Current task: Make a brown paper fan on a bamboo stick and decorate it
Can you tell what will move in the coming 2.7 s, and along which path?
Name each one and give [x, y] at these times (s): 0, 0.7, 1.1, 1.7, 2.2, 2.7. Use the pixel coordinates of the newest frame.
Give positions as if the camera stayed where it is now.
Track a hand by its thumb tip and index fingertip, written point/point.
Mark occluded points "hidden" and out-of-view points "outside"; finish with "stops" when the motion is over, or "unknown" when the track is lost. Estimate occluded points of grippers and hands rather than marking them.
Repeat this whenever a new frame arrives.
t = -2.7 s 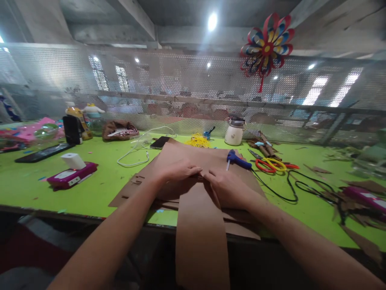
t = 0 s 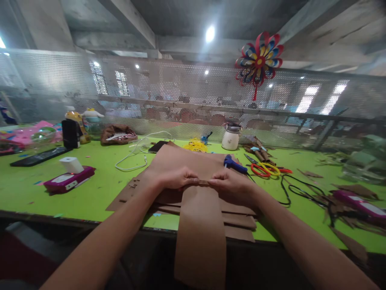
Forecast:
long brown paper strip: [201, 234] [202, 226] [201, 233] [190, 211] [202, 243] [209, 244]
left hand: [201, 182]/[196, 190] [200, 174]/[193, 184] [205, 185]/[201, 192] [202, 179]/[202, 182] [196, 187]/[196, 188] [192, 188]/[193, 189]
right hand: [211, 183]/[219, 189] [218, 171]/[212, 170] [213, 190]/[206, 186] [207, 187]/[207, 192] [206, 187]/[205, 188] [205, 188]/[207, 191]

